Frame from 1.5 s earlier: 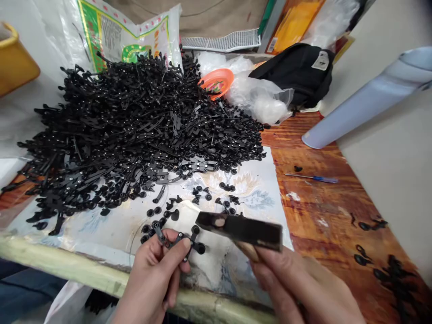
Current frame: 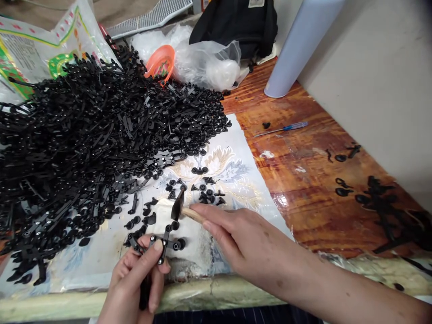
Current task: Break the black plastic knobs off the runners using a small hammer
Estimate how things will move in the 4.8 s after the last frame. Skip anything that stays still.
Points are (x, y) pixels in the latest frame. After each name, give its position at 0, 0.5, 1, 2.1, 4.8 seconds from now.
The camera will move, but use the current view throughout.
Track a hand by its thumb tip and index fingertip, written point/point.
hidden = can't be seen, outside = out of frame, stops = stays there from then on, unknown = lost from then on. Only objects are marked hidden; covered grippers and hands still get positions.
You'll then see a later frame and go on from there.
small hammer with wooden handle: (192, 213) (192, 215) (202, 210) (196, 224) (226, 157)
right hand: (206, 224)/(185, 212) (210, 227)/(188, 216) (219, 223)/(196, 210) (213, 245)/(176, 215) (111, 185)/(109, 180)

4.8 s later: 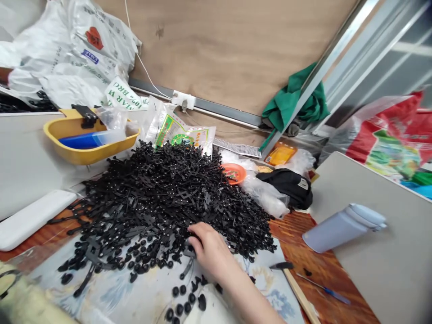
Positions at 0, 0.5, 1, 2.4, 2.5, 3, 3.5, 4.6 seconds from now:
right hand: (192, 236)/(189, 230) (218, 233)/(218, 224) unknown

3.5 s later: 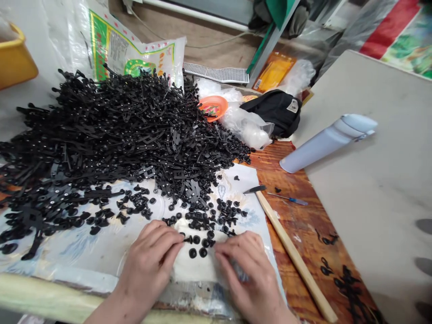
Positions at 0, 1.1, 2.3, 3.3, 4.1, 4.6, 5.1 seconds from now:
black plastic runner with knobs: hidden hidden hidden (208, 267) (206, 303) outside (180, 316)
left hand: (180, 239)/(186, 244) (174, 241)/(183, 256) (168, 230)/(174, 232) (202, 264)/(190, 268) (191, 297)/(198, 288) (213, 305)/(213, 302) (202, 282)/(191, 292)
right hand: (220, 254)/(212, 253) (202, 246)/(197, 251) (179, 195)/(183, 187) (231, 295)/(212, 264) (237, 287)/(229, 277) (236, 289)/(233, 265) (272, 225)/(272, 216)

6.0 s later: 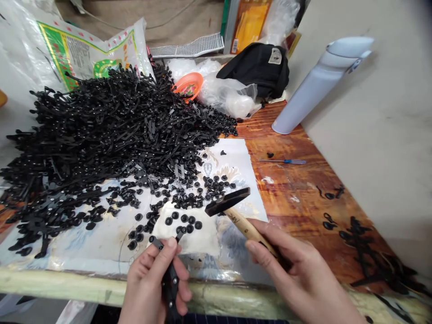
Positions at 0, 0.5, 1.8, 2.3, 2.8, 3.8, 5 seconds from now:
small hammer with wooden handle: (243, 224) (238, 221) (216, 238) (229, 232) (212, 234) (219, 250) (218, 248)
black plastic runner with knobs: (169, 273) (178, 269) (182, 273) (179, 275) (178, 272) (176, 255) (174, 255)
left hand: (183, 235)/(180, 253) (190, 233)/(187, 247) (194, 238)/(184, 254) (187, 237)/(182, 256) (185, 235)/(183, 254) (184, 243)/(169, 271) (184, 243)/(168, 272)
right hand: (249, 242)/(238, 225) (247, 239)/(234, 217) (244, 255)/(221, 220) (244, 258)/(217, 223) (239, 255)/(214, 223) (243, 269)/(223, 238) (243, 269)/(225, 236)

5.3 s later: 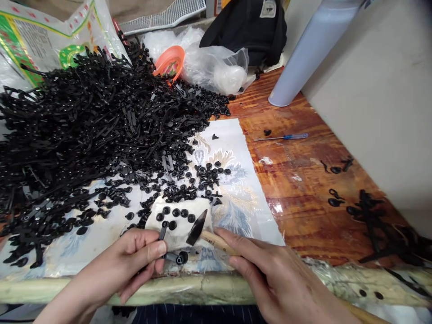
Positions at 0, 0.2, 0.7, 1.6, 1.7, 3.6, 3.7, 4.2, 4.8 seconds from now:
small hammer with wooden handle: (215, 239) (215, 240) (213, 243) (205, 232) (196, 219) (186, 225) (202, 231) (206, 203) (206, 204)
right hand: (242, 260)/(217, 231) (240, 258)/(216, 229) (245, 265)/(219, 231) (224, 242)/(191, 205) (222, 237)/(194, 206) (221, 240)/(185, 211) (222, 241)/(184, 211) (231, 221)/(207, 195) (234, 223)/(209, 197)

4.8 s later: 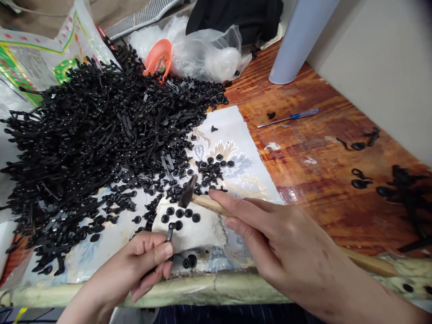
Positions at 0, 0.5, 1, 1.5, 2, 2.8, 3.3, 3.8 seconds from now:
small hammer with wooden handle: (207, 202) (205, 206) (207, 208) (206, 207) (206, 208) (189, 236) (199, 232) (187, 236)
black plastic runner with knobs: (170, 252) (170, 253) (171, 251) (169, 256) (171, 256) (168, 262) (171, 259) (170, 263)
left hand: (175, 242)/(167, 275) (179, 240)/(166, 276) (177, 239)/(166, 274) (175, 243)/(163, 280) (180, 244)/(165, 281) stops
right hand: (239, 220)/(209, 195) (243, 223)/(211, 197) (245, 223)/(211, 199) (240, 224)/(210, 199) (241, 223)/(210, 199) (223, 243)/(187, 221) (224, 247)/(183, 219) (228, 243)/(189, 220)

